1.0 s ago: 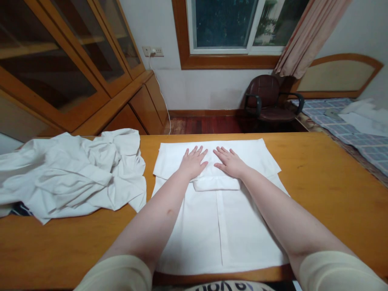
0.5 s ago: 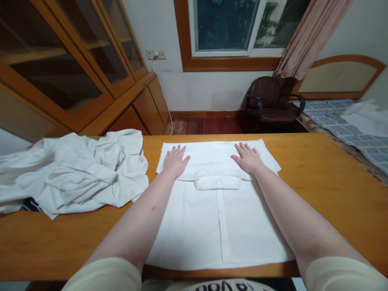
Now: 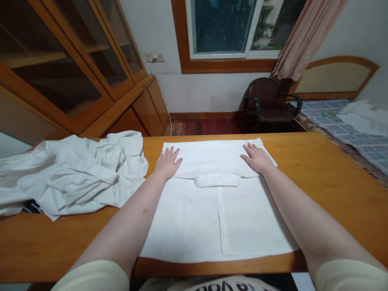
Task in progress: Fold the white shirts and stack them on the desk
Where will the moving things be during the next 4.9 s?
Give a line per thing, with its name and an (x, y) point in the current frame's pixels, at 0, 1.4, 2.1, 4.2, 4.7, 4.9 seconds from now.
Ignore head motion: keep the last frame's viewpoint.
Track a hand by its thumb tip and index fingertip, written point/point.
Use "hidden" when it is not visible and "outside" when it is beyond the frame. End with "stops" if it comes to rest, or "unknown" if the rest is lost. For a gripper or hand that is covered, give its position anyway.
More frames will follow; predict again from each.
white shirt: (217, 197) (217, 197) (217, 197) (222, 179) (222, 174) (220, 165)
left hand: (180, 158)/(178, 149) (186, 163)/(179, 153) (190, 153)/(183, 146) (194, 196)/(201, 182) (176, 190)/(183, 179) (172, 178)/(181, 168)
right hand: (241, 155)/(244, 146) (242, 159)/(249, 150) (208, 172)/(206, 161) (238, 188)/(236, 180) (284, 170)/(279, 169) (273, 163)/(270, 164)

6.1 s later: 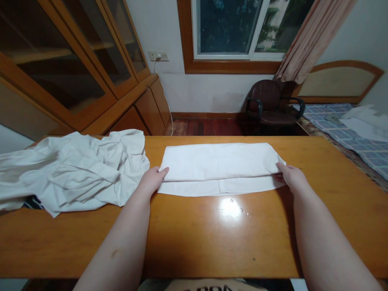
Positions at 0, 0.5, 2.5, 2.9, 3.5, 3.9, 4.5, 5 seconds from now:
left hand: (167, 168)/(164, 174) (161, 164)/(157, 161) (162, 191)/(160, 189) (169, 188)/(165, 191) (165, 180)/(160, 186) (165, 178)/(162, 181) (180, 167)/(175, 158) (199, 185)/(193, 166)
right hand: (276, 165)/(277, 167) (277, 165)/(276, 164) (287, 177)/(290, 179) (282, 174)/(286, 178) (280, 167)/(282, 173) (278, 168)/(280, 173) (276, 163)/(282, 161) (236, 178)/(238, 164)

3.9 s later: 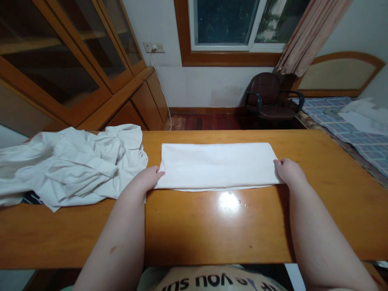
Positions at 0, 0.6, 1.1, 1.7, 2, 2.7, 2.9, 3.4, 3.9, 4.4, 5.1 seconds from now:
left hand: (164, 172)/(161, 175) (178, 161)/(173, 153) (198, 178)/(191, 160) (177, 156)/(166, 151) (164, 142)/(163, 148) (165, 147)/(163, 147) (177, 141)/(173, 135) (213, 163)/(210, 149) (205, 154)/(195, 144) (183, 152)/(174, 145) (180, 150)/(171, 141)
right hand: (276, 161)/(278, 166) (274, 156)/(280, 154) (234, 171)/(236, 157) (246, 160)/(248, 152) (269, 142)/(273, 146) (268, 145)/(270, 149) (258, 139)/(264, 132) (212, 163)/(213, 149) (218, 154)/(223, 144) (244, 149)/(255, 142) (244, 148)/(256, 139)

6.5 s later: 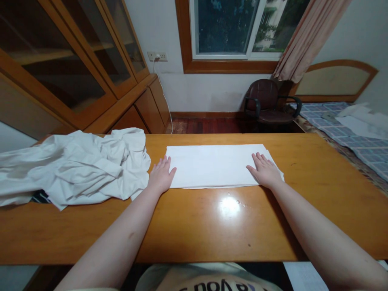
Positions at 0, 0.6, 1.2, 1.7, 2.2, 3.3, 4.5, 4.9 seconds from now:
white shirt: (218, 166) (216, 170) (212, 168) (209, 172) (219, 182) (220, 184) (219, 172) (217, 172)
left hand: (174, 168)/(169, 158) (169, 181)/(174, 169) (218, 208)/(224, 199) (246, 208)/(245, 206) unknown
right hand: (248, 165)/(254, 155) (248, 166)/(252, 155) (238, 177)/(250, 166) (253, 164)/(254, 158) (258, 175)/(265, 179) (263, 180)/(259, 181) (254, 162)/(256, 168) (242, 174)/(239, 171)

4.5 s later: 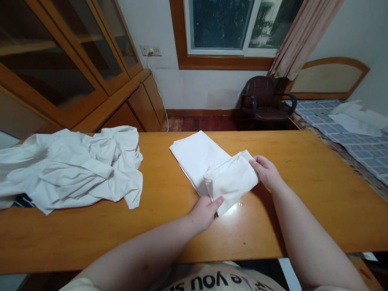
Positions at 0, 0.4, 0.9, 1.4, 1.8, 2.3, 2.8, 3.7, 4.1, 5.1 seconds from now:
right hand: (250, 160)/(252, 166) (238, 172)/(234, 169) (229, 174)/(227, 174) (231, 170)/(230, 167) (231, 168)/(232, 168) (229, 164)/(233, 165) (230, 162)/(233, 163) (229, 161)/(230, 161) (229, 179)/(238, 176) (236, 192)/(242, 196)

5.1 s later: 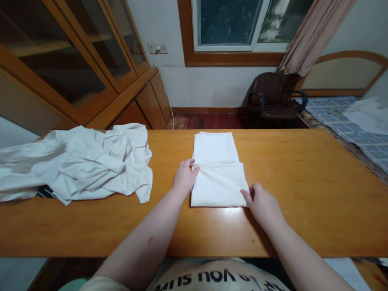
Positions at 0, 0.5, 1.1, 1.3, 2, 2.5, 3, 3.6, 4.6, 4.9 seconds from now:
left hand: (197, 167)/(195, 161) (201, 170)/(203, 167) (197, 167)/(197, 165) (196, 166)/(196, 164) (195, 166)/(197, 164) (229, 198)/(225, 178) (225, 199)/(214, 169) (217, 181)/(210, 162) (208, 173)/(208, 161) (206, 172)/(206, 161)
right hand: (244, 190)/(250, 194) (235, 181)/(233, 168) (235, 161)/(238, 166) (233, 163)/(235, 158) (220, 175)/(223, 160) (222, 172)/(222, 160) (223, 170)/(222, 160) (231, 168)/(231, 160) (245, 189)/(249, 191) (245, 189)/(243, 190)

